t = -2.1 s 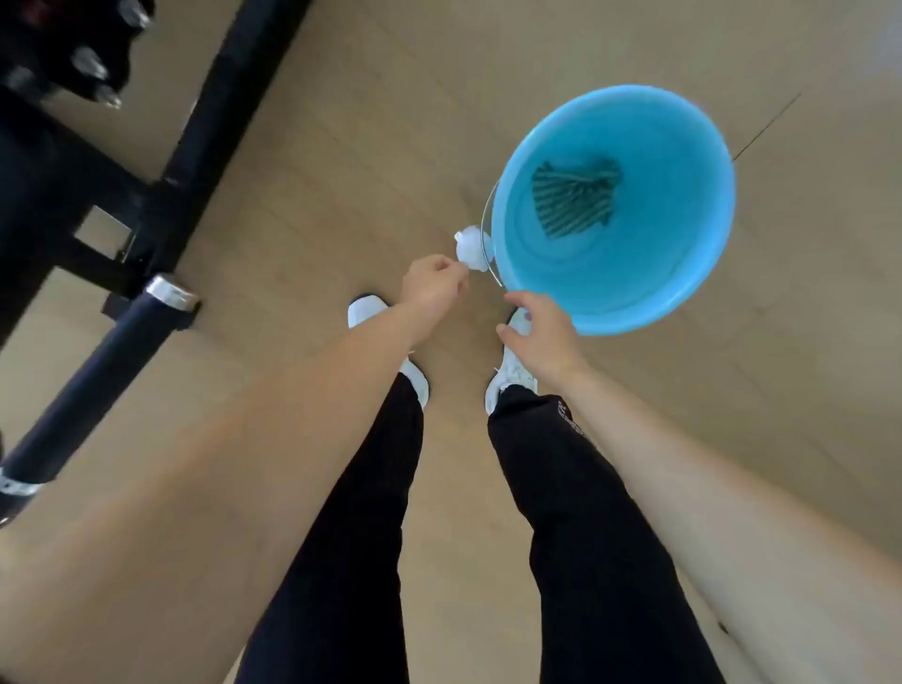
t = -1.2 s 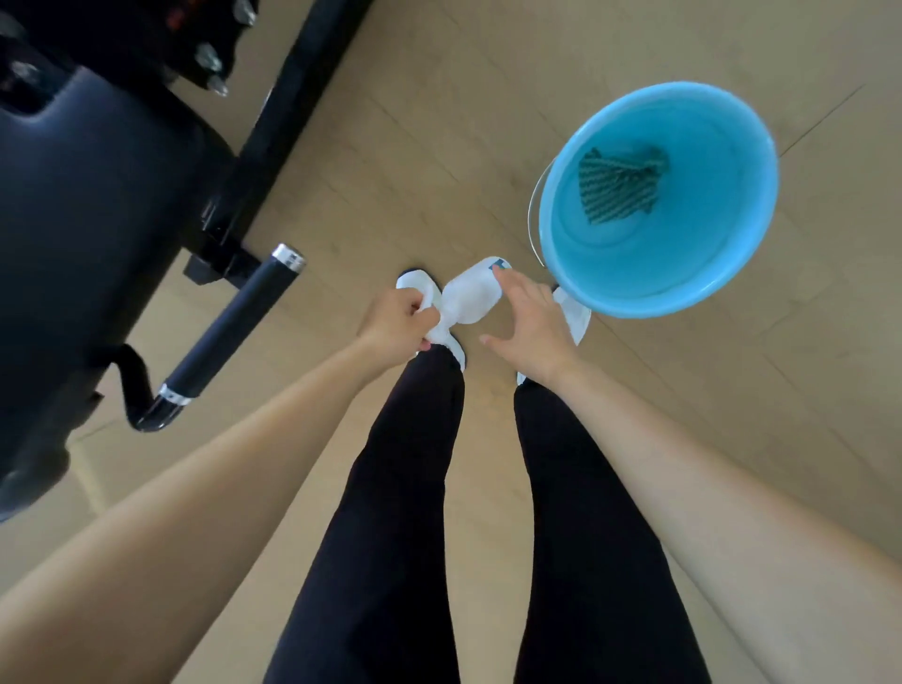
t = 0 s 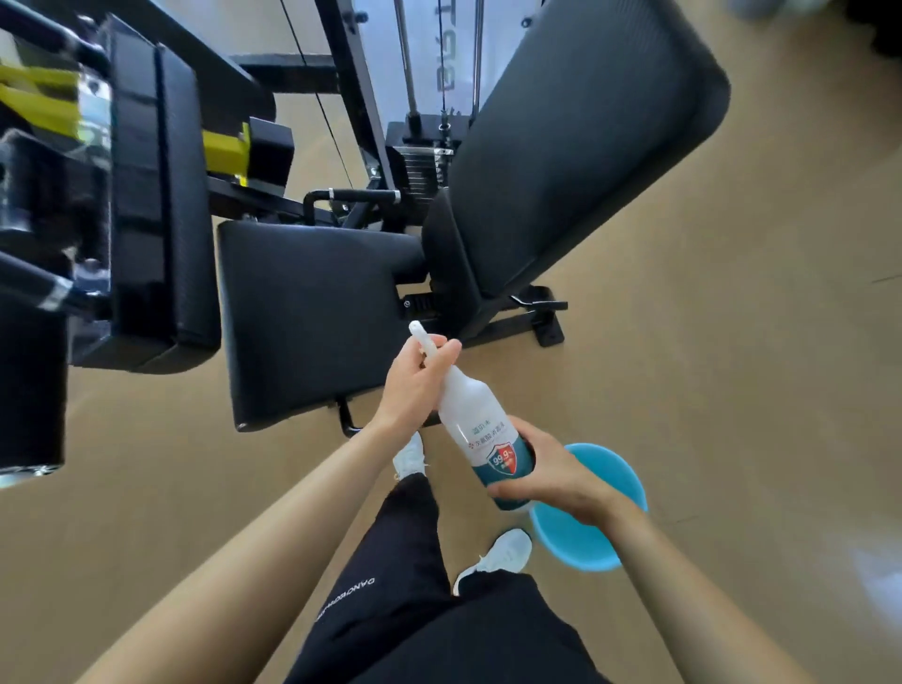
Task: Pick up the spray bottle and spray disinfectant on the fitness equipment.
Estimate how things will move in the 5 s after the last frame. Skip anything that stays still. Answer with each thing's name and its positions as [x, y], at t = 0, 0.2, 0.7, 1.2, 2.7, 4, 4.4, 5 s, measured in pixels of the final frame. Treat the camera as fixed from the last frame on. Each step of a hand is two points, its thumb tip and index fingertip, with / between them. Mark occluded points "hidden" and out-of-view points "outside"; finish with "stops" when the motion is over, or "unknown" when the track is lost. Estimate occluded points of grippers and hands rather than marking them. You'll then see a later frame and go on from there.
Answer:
white and teal spray bottle: [476, 420] [439, 371] [454, 292] [480, 245] [437, 317] [386, 322] [376, 333] [369, 315]
left hand: [454, 342]/[449, 347] [433, 304]/[415, 303] [440, 225]/[451, 237] [471, 166]/[476, 173] [399, 272]/[420, 286] [400, 315]/[397, 316] [402, 336]/[372, 322] [366, 323]/[365, 345]
right hand: [488, 492]/[484, 435] [442, 450]/[449, 391] [443, 350]/[466, 323] [469, 302]/[491, 273] [442, 357]/[462, 325] [396, 352]/[405, 354] [361, 291]/[371, 303] [363, 284]/[367, 280]

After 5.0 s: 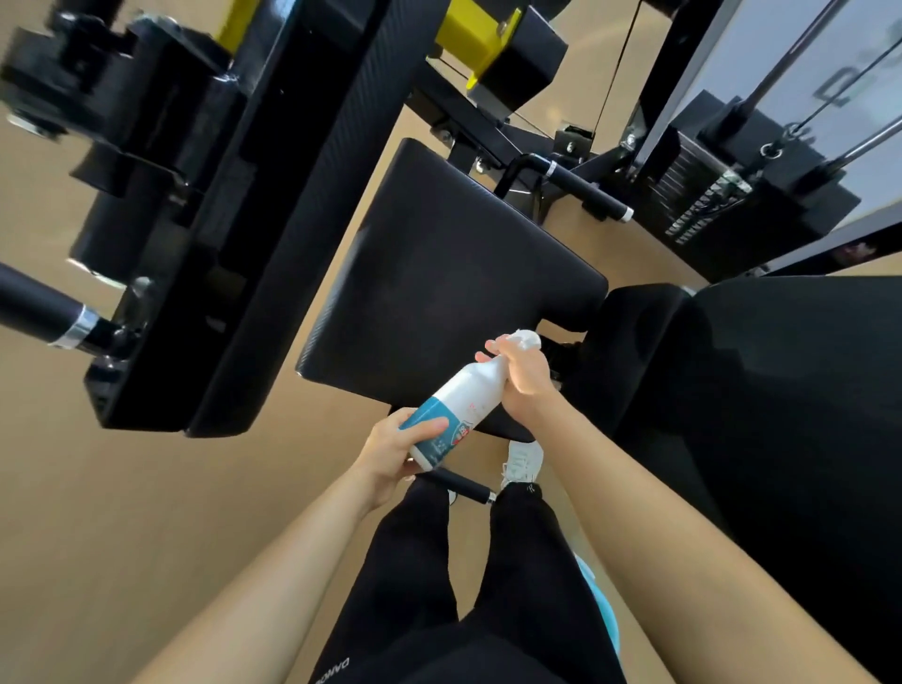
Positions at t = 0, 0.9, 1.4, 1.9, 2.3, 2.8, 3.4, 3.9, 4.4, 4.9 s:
white and teal spray bottle: [464, 399] [470, 367] [426, 454] [444, 510] [405, 564] [369, 580] [392, 592] [413, 575] [524, 374] [547, 253]
left hand: [447, 423]/[439, 419] [452, 383]/[442, 390] [409, 479]/[404, 487] [414, 529]/[411, 527] [376, 585]/[375, 580] [336, 607]/[340, 598] [360, 615]/[361, 606] [376, 595]/[381, 587] [501, 395]/[498, 399] [532, 260]/[522, 273]
right hand: [489, 345]/[498, 340] [489, 304]/[497, 302] [439, 384]/[438, 389] [488, 459]/[489, 449] [427, 508]/[445, 510] [396, 533]/[406, 530] [424, 545]/[437, 540] [444, 522]/[461, 521] [540, 313]/[563, 304] [565, 201]/[579, 193]

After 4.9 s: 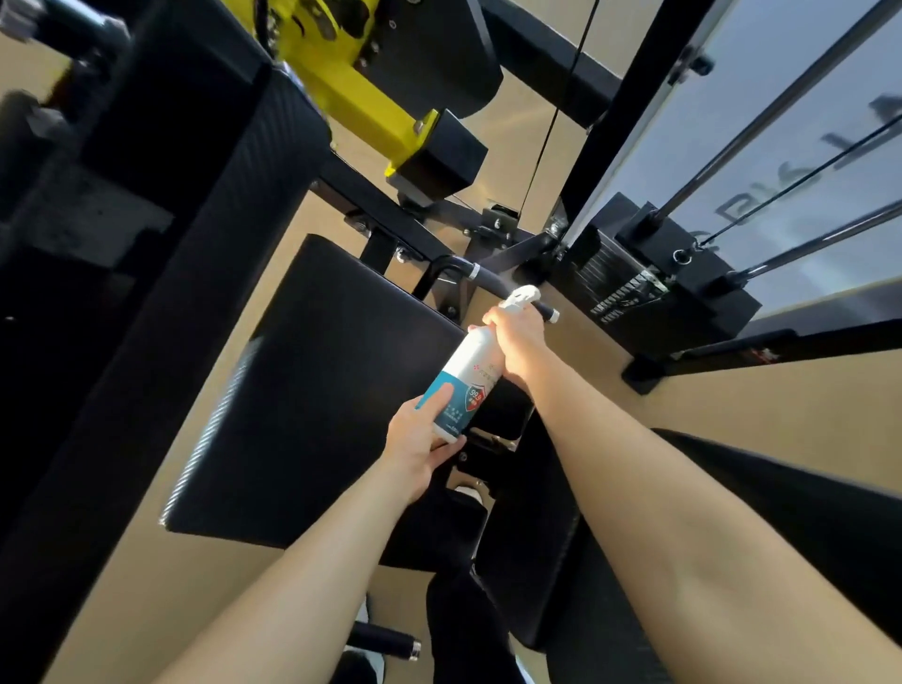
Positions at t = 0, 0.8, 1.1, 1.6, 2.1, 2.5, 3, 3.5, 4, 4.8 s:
white and teal spray bottle: [469, 375] [503, 384] [472, 414] [396, 572] outside outside outside [362, 597] outside outside
left hand: [452, 391]/[443, 397] [485, 393]/[474, 403] [455, 437]/[446, 447] [385, 638]/[381, 623] outside outside outside outside outside outside
right hand: [487, 316]/[503, 305] [519, 329]/[534, 325] [477, 352]/[492, 344] [388, 494]/[398, 479] outside outside outside [283, 492]/[300, 456] outside outside

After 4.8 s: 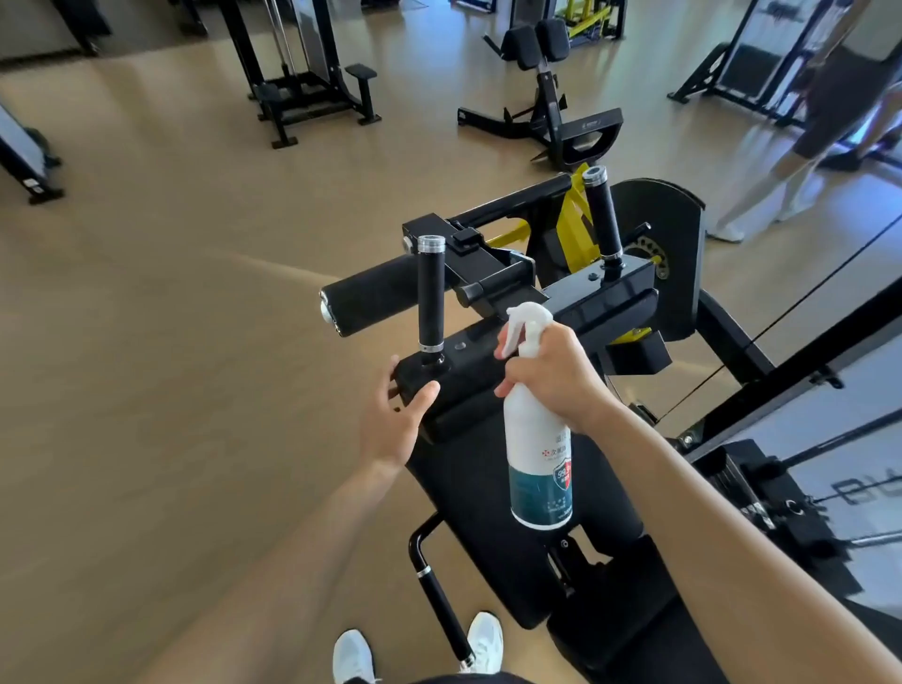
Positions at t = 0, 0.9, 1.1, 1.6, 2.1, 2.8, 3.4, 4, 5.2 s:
white and teal spray bottle: [537, 429] [640, 343] [642, 331] [636, 314] [607, 415] [271, 470] [242, 335] [319, 287] [314, 236]
left hand: [436, 382]/[401, 358] [519, 341]/[516, 322] [520, 340]/[516, 323] [520, 342]/[516, 323] [510, 359]/[519, 340] [272, 483]/[295, 437] [224, 320]/[246, 323] [331, 255]/[330, 271] [359, 224]/[347, 230]
right hand: [516, 372]/[505, 356] [633, 290]/[634, 282] [629, 279]/[635, 270] [630, 254]/[639, 247] [602, 371]/[600, 350] [263, 409]/[280, 402] [227, 386]/[251, 364] [287, 303]/[319, 294] [274, 231]/[300, 245]

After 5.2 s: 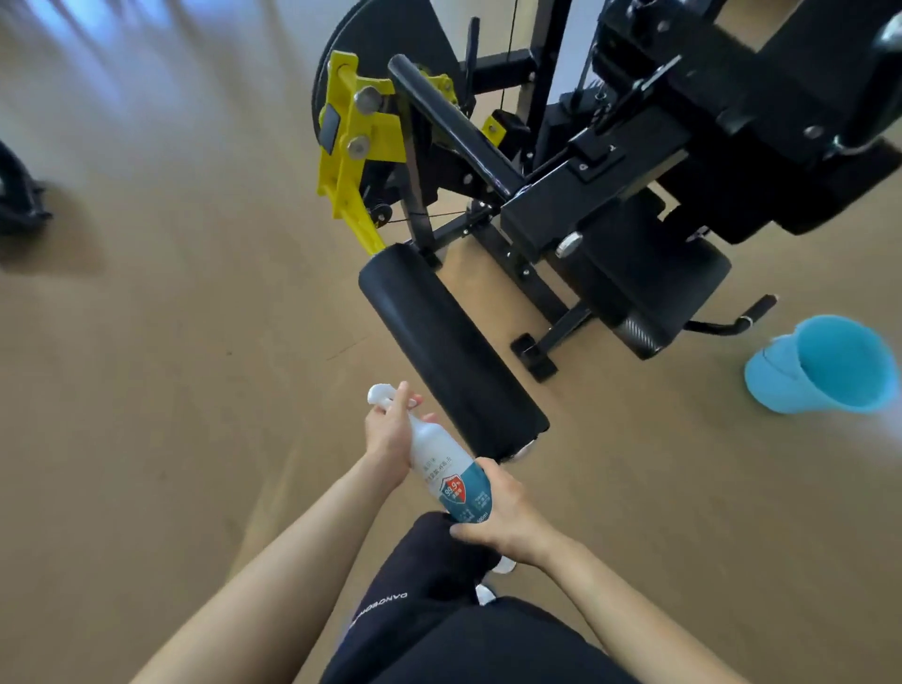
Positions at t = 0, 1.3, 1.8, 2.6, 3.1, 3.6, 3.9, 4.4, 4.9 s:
white and teal spray bottle: [441, 460] [334, 361] [377, 424] [377, 437] [393, 480] [373, 468] [358, 419] [350, 413] [362, 449]
left hand: [404, 386]/[413, 408] [339, 296]/[340, 316] [408, 398]/[404, 399] [387, 393]/[401, 394] [377, 343]/[408, 304] [363, 291]/[360, 258] [363, 286]/[379, 260] [332, 295]/[355, 273] [364, 308]/[392, 267]
right hand: [451, 535]/[465, 482] [304, 406]/[347, 378] [320, 458]/[365, 450] [422, 400]/[424, 411] [434, 439]/[439, 443] [400, 417]/[407, 415] [377, 373]/[373, 373] [364, 364]/[367, 360] [388, 399]/[391, 400]

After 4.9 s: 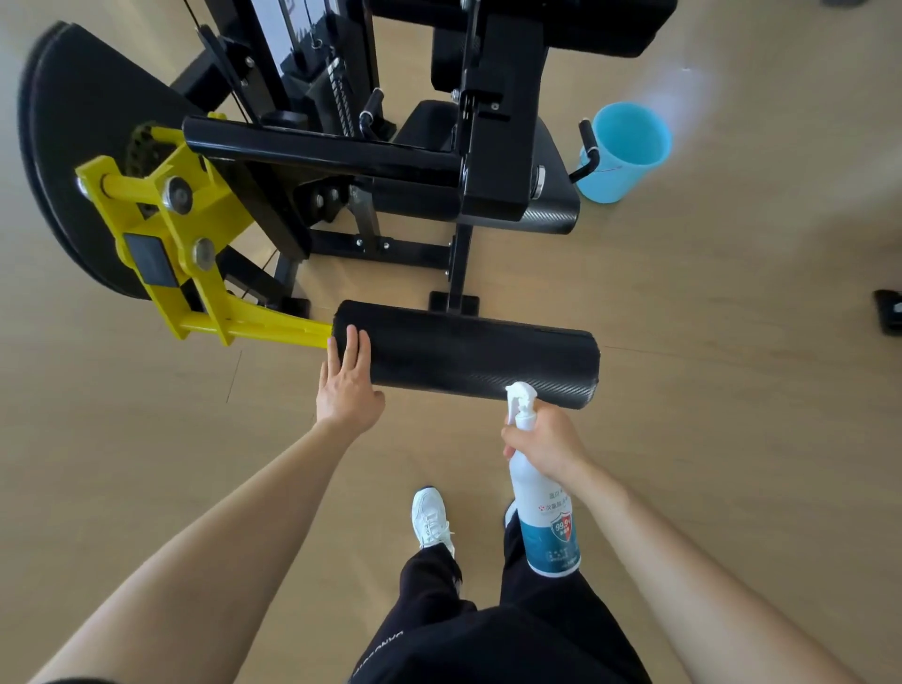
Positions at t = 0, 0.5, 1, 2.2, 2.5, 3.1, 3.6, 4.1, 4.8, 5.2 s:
white and teal spray bottle: [541, 491] [567, 490] [573, 489] [550, 474] [543, 474] [564, 487] [560, 483] [569, 457] [820, 403] [843, 302]
left hand: [369, 390]/[357, 333] [373, 383]/[356, 332] [377, 417]/[368, 367] [373, 394]/[363, 354] [386, 397]/[382, 345] [391, 381]/[379, 329] [399, 435]/[395, 406] [560, 494]/[559, 466] [819, 426]/[773, 410] [839, 311]/[791, 314]
right hand: [511, 434]/[512, 433] [539, 420]/[551, 418] [551, 419]/[559, 425] [503, 394]/[514, 412] [510, 394]/[521, 417] [531, 410]/[542, 431] [529, 408]/[542, 430] [582, 382]/[571, 396] [867, 344]/[856, 373] [892, 255]/[886, 280]

